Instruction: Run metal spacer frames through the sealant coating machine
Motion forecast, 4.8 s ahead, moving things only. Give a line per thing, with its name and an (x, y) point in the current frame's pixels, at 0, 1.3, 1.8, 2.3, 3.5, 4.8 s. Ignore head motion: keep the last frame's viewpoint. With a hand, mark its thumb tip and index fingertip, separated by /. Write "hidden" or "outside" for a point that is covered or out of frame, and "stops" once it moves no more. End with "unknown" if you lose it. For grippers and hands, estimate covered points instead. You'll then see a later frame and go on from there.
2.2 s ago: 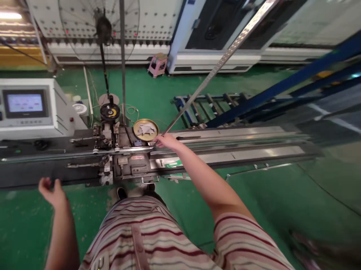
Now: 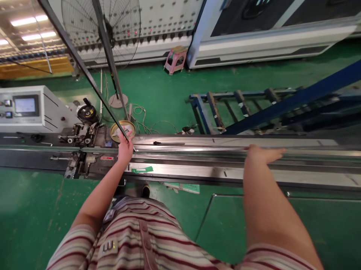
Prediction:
large rectangular metal spacer frame: (134, 149) (77, 147) (188, 135) (176, 94) (10, 169) (101, 164)
left hand: (131, 140)/(122, 128) (30, 139)/(21, 131) unknown
right hand: (246, 147)/(285, 150) (117, 150)/(126, 151) (167, 140)/(185, 141) (133, 140)/(130, 143) (19, 156)/(19, 160) (222, 123)/(236, 103)

